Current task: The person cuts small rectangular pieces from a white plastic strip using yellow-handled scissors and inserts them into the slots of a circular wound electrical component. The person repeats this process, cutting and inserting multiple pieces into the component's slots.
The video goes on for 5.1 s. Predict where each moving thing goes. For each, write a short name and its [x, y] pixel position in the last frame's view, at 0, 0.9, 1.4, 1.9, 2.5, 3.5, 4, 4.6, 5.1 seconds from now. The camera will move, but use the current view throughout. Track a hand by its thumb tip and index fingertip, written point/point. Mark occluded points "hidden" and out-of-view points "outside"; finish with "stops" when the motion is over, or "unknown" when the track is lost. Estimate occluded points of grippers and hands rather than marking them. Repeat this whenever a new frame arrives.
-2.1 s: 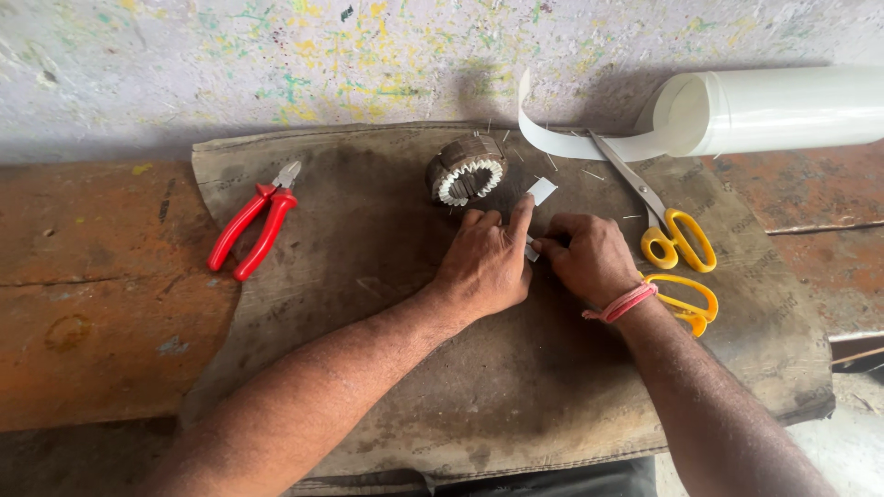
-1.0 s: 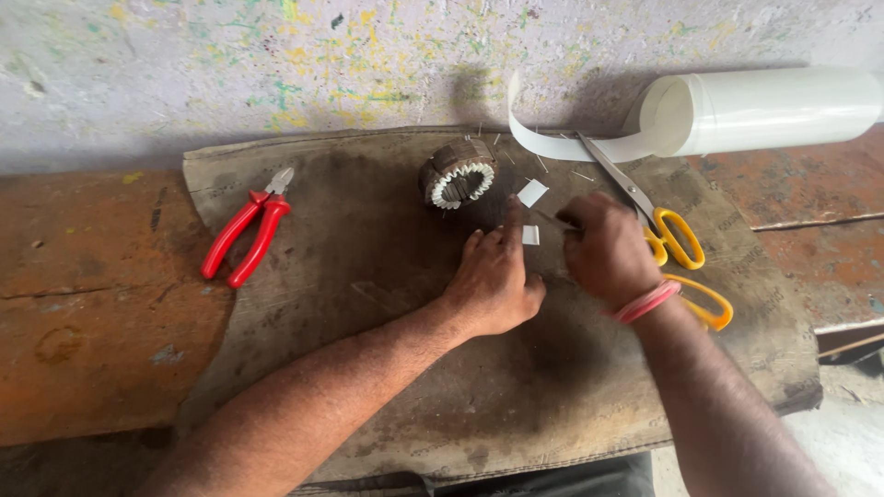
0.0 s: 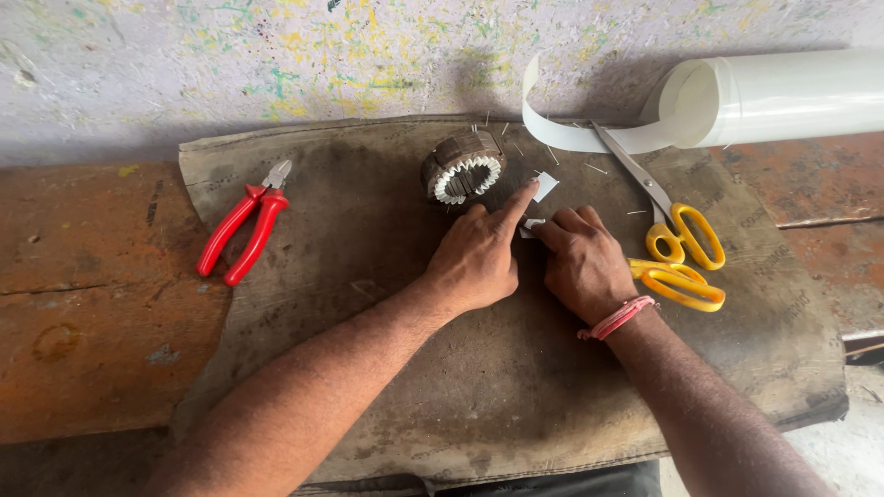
yellow-handled scissors with pointed blades: [646, 272] [661, 277] [679, 333] [655, 320] stops
yellow-handled scissors with long blades: [659, 197] [659, 197] [659, 197] [661, 201] [615, 190] [558, 190] [688, 37] [553, 215] [544, 215]
small white plastic piece: [532, 226] [532, 228] [536, 231] [529, 234] [549, 214] [506, 74] [517, 71] [514, 83] [519, 86]
left hand: [503, 257]/[530, 180] [504, 258]/[519, 187] [523, 237]/[529, 199] [528, 246]/[525, 227] [562, 234]/[539, 229] [514, 72]/[516, 82] [530, 78]/[529, 90] [523, 86]/[516, 103] [526, 93]/[522, 111]
right hand: [556, 255]/[535, 229] [563, 270]/[540, 243] [566, 278]/[556, 262] [660, 245]/[679, 220] [617, 238]/[624, 169] [579, 258]/[557, 180] outside [554, 306]/[553, 210] [543, 309]/[543, 218]

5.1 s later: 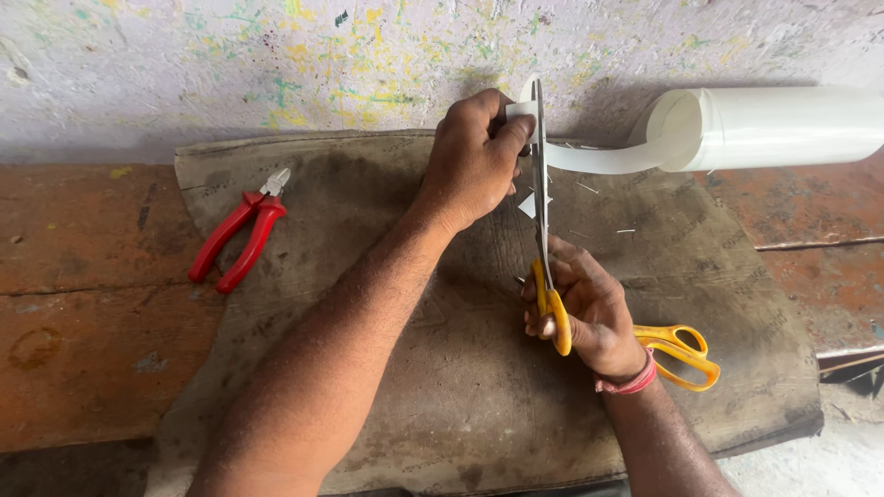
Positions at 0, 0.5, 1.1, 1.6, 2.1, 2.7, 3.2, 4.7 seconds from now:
yellow-handled scissors with long blades: [543, 235] [542, 235] [542, 234] [542, 234] [541, 234] [553, 230] [584, 220] [618, 233]
small white plastic piece: [521, 113] [522, 119] [522, 119] [520, 119] [517, 117] [534, 138] [530, 133] [509, 142]
left hand: [528, 120]/[523, 136] [528, 126]/[525, 139] [529, 126]/[525, 140] [526, 126]/[523, 141] [525, 125]/[522, 141] [541, 148]/[533, 162] [543, 144]/[531, 153] [490, 131]/[491, 129]
right hand: [541, 326]/[540, 238] [542, 326]/[537, 240] [546, 322]/[537, 245] [545, 324]/[536, 247] [543, 316]/[540, 245] [554, 315]/[548, 240] [562, 290]/[570, 236] [501, 159]/[512, 123]

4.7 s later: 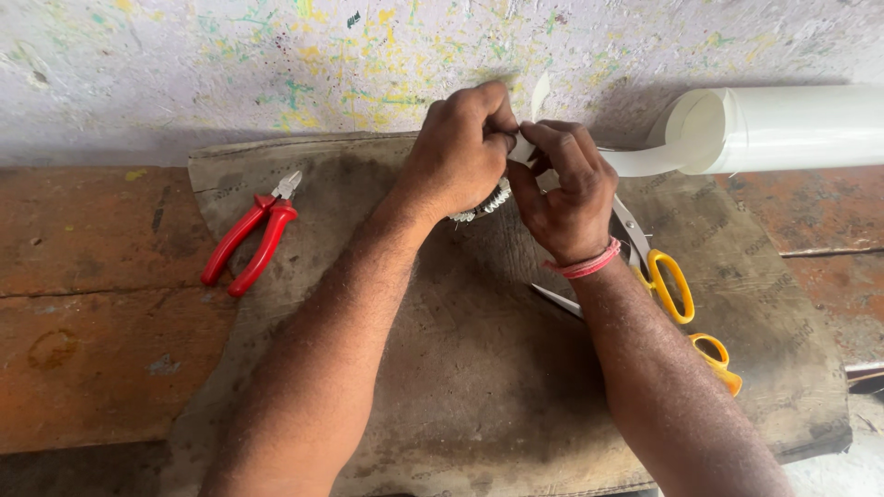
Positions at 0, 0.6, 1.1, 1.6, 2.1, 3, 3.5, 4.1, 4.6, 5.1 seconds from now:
small white plastic piece: [522, 145] [526, 149] [528, 158] [521, 159] [525, 148] [498, 187] [492, 193] hidden hidden hidden
circular slotted motor stator: [482, 202] [482, 202] [482, 202] [482, 202] [482, 202] [467, 166] [474, 172] [483, 179] [489, 178] [491, 178]
left hand: [502, 133]/[503, 131] [507, 139]/[506, 139] [507, 150]/[510, 149] [497, 144]/[497, 149] [505, 117]/[495, 122] [448, 107]/[452, 126] [468, 114]/[465, 141] [486, 121]/[472, 146] [495, 124]/[479, 148] [496, 125]/[480, 151]
right hand: [513, 162]/[525, 126] [533, 156]/[532, 142] [540, 163]/[546, 157] [506, 177]/[521, 142] [516, 165]/[533, 147] [495, 195]/[505, 188] [490, 200]/[500, 197] [488, 202]/[494, 201] [490, 214]/[491, 204] [491, 211]/[501, 201]

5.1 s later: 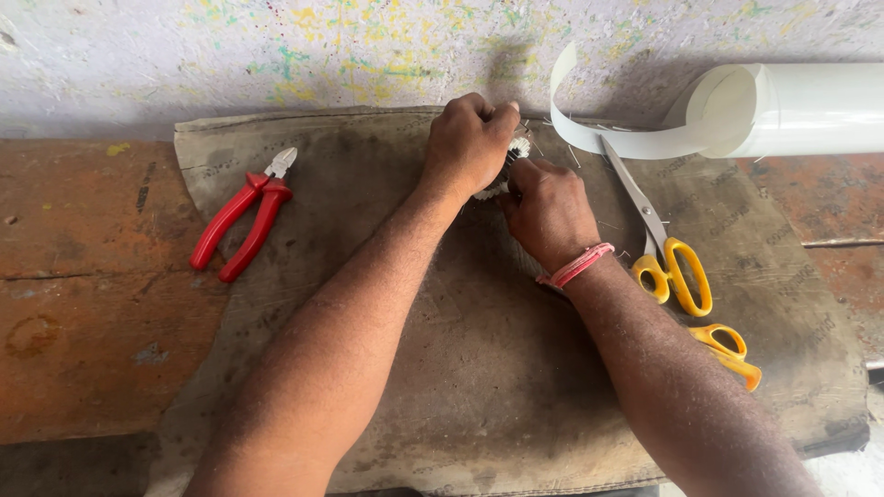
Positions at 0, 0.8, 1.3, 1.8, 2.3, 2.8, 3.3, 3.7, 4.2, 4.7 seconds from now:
left hand: [513, 106]/[494, 134] [515, 108]/[497, 133] [513, 107]/[498, 138] [519, 111]/[501, 136] [534, 117]/[485, 166] [532, 115]/[496, 167] [531, 116]/[473, 173] [532, 106]/[476, 161] [528, 99]/[484, 153] [542, 112]/[488, 165]
right hand: [503, 198]/[515, 188] [513, 205]/[534, 194] [514, 199]/[549, 187] [506, 197]/[543, 177] [507, 201]/[534, 113] [503, 196]/[531, 120] [509, 198]/[531, 116] [524, 186]/[547, 130] [515, 195]/[508, 180] [516, 197]/[514, 189]

